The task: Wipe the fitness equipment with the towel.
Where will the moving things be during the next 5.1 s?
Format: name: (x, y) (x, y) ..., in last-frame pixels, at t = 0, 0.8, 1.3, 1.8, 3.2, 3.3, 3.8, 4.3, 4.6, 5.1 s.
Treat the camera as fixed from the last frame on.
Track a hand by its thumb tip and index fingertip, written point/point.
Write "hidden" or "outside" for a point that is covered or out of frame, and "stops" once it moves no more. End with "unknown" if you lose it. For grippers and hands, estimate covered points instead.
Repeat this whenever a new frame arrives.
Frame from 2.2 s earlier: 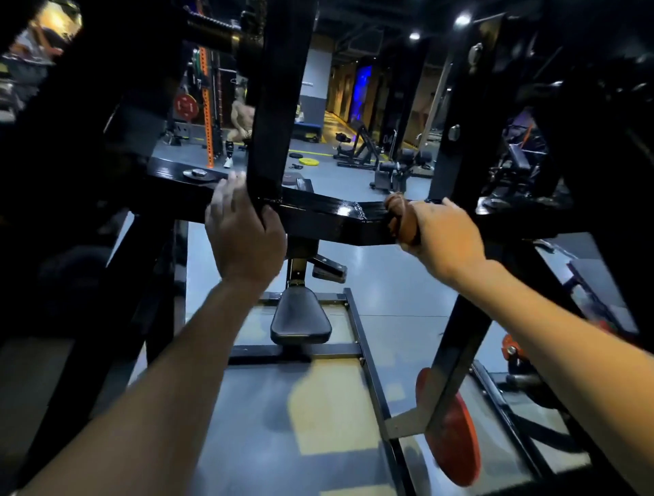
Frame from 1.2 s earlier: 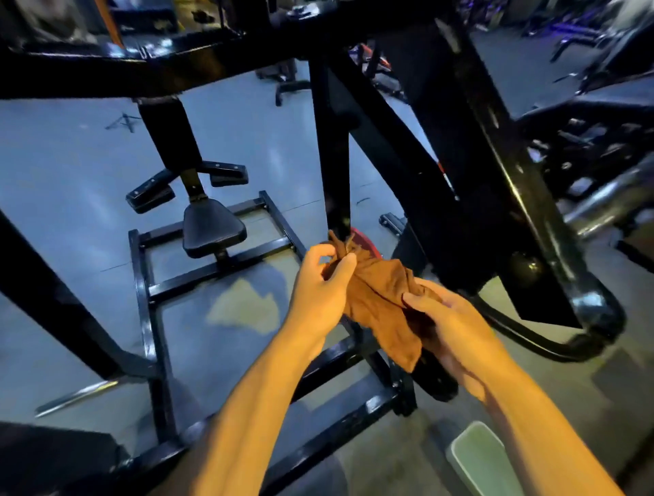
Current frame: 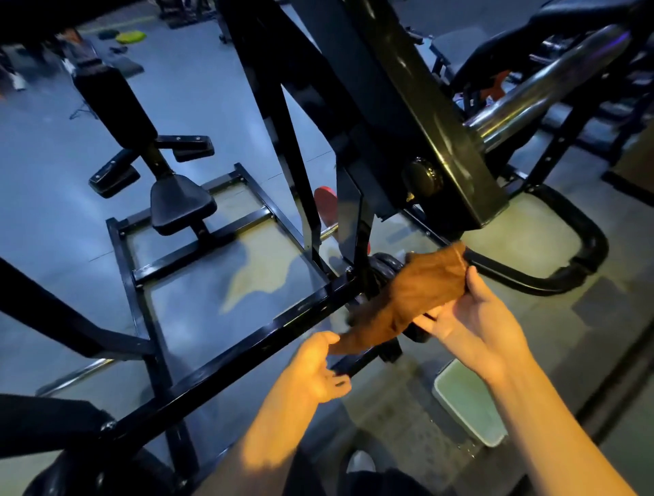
brown towel: (414, 295) (410, 321) (414, 311) (434, 292) (447, 295) (452, 289) (449, 316) (514, 257) (501, 262) (493, 255)
left hand: (346, 336)/(345, 345) (399, 276)/(412, 274) (386, 299)/(371, 255) (379, 250)/(387, 254) (407, 235)/(401, 229) (432, 232)/(426, 232) (481, 240)/(469, 225) (418, 167)/(428, 40) (410, 120)/(393, 62) (408, 114)/(395, 64)
right hand: (468, 270)/(427, 260) (449, 307)/(431, 297) (448, 313)/(454, 275) (495, 269)/(484, 263) (447, 262)/(457, 242) (446, 262)/(459, 235) (435, 278)/(462, 209) (550, 211)/(566, 171) (538, 216)/(618, 192) (532, 213)/(606, 189)

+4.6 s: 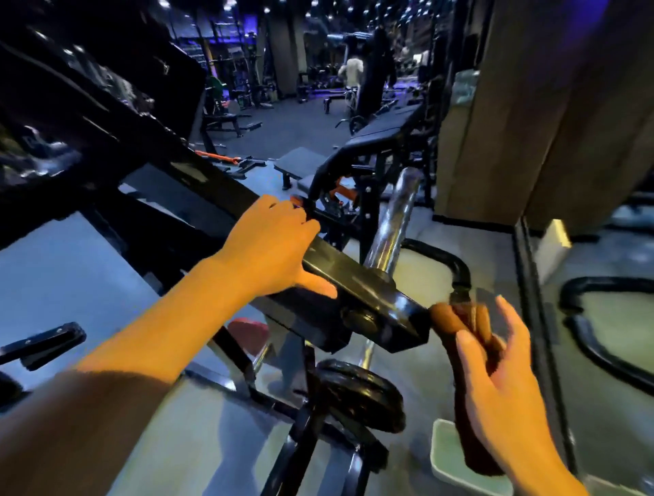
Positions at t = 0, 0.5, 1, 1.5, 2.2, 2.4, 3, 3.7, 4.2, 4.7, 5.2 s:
brown towel: (462, 373) (454, 371) (420, 326) (377, 301) (407, 316) (352, 274) (403, 315) (341, 268) (336, 266) (332, 263) (330, 262)
right hand: (465, 329)/(494, 292) (461, 329)/(489, 294) (409, 334)/(434, 292) (374, 305)/(374, 273) (401, 324)/(401, 295) (353, 288)/(348, 263) (400, 327)/(395, 303) (339, 283)/(334, 264) (338, 286)/(333, 255) (335, 282)/(332, 251) (332, 283)/(331, 251)

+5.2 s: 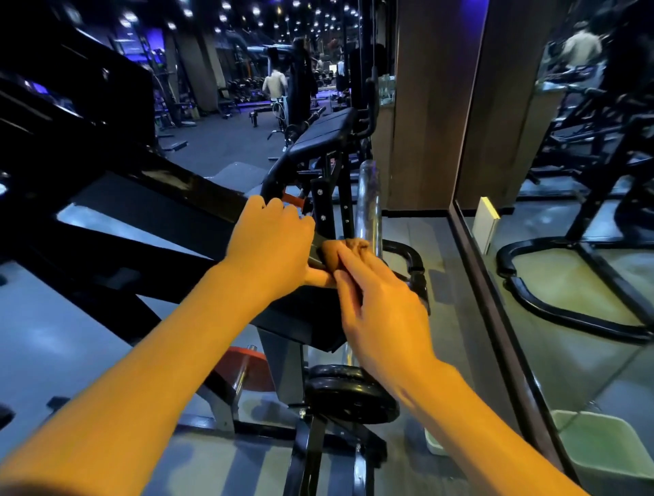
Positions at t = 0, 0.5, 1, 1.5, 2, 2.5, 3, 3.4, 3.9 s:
brown towel: (335, 253) (321, 249) (330, 246) (312, 234) (313, 234) (356, 258) (391, 276) (377, 272) (387, 278)
left hand: (350, 286)/(299, 238) (302, 274)/(252, 225) (302, 274)/(252, 224) (301, 267)/(251, 224) (298, 263)/(249, 225) (299, 267)/(248, 224) (299, 271)/(246, 225) stops
right hand: (342, 272)/(332, 242) (326, 267)/(315, 243) (331, 262)/(316, 250) (317, 249)/(308, 242) (314, 253)/(303, 244) (354, 275)/(343, 252) (390, 293)/(381, 261) (378, 291)/(367, 257) (384, 315)/(379, 260)

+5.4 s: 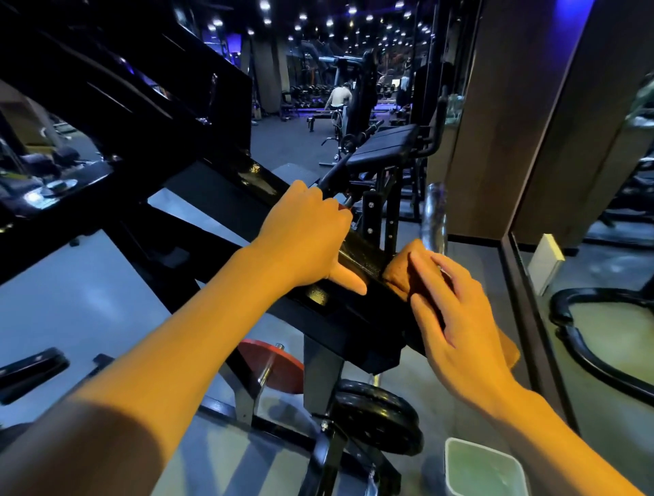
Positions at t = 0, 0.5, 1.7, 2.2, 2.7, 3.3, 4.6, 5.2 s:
brown towel: (411, 278) (409, 286) (461, 317) (475, 326) (410, 289) (435, 306) (448, 303) (440, 304)
left hand: (366, 286)/(321, 234) (366, 287)/(323, 235) (367, 284)/(324, 232) (365, 276)/(323, 234) (362, 289)/(324, 236) (374, 290)/(322, 230) (282, 246)/(251, 178) (249, 209)/(212, 89)
right hand: (417, 294)/(414, 256) (400, 290)/(412, 246) (389, 261)/(381, 218) (389, 276)/(397, 232) (395, 296)/(407, 246) (439, 311)/(439, 266) (355, 271)/(376, 224) (348, 261)/(373, 218)

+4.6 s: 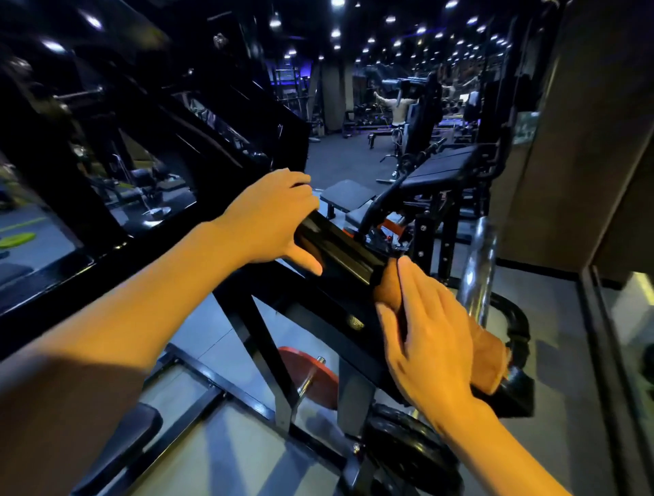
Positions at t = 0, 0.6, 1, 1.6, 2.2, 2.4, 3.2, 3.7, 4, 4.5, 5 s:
brown towel: (475, 348) (465, 348) (444, 327) (445, 334) (437, 322) (395, 280) (345, 244) (343, 233) (294, 204) (298, 201) (302, 201)
left hand: (321, 276)/(301, 212) (295, 243)/(276, 141) (294, 240)/(281, 151) (290, 241)/(279, 148) (291, 239)/(276, 149) (292, 240)/(279, 148) (293, 238)/(275, 151) (293, 239)/(275, 148) stops
right hand: (385, 305)/(409, 262) (379, 295)/(407, 257) (354, 283)/(379, 240) (357, 284)/(381, 240) (349, 275)/(371, 233) (307, 229)/(330, 194) (340, 257)/(341, 228) (340, 234)/(337, 213) (292, 198)/(292, 182) (295, 201)/(295, 186) (300, 205)/(298, 191)

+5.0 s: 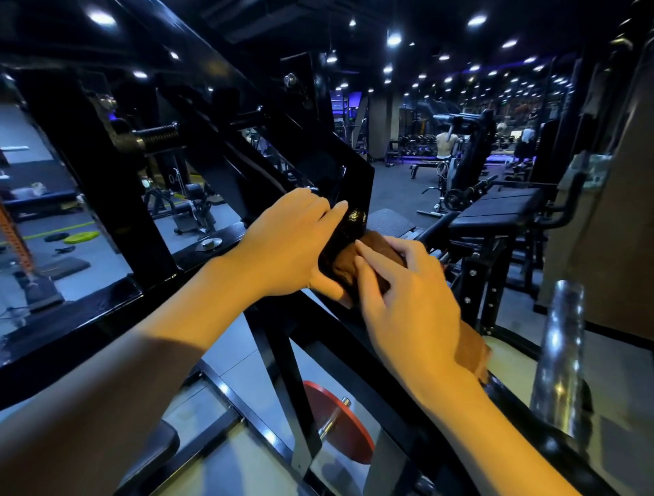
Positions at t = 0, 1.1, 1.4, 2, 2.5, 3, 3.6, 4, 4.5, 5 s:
brown towel: (365, 258) (411, 298) (453, 342) (517, 405) outside outside outside outside outside outside
left hand: (351, 298)/(342, 194) (356, 304)/(355, 203) (416, 367)/(405, 257) (469, 417)/(462, 318) (586, 486)/(636, 481) outside outside outside outside outside
right hand: (363, 264)/(361, 245) (414, 306)/(404, 280) (460, 337)/(442, 316) (527, 395)/(502, 376) outside outside outside outside outside outside

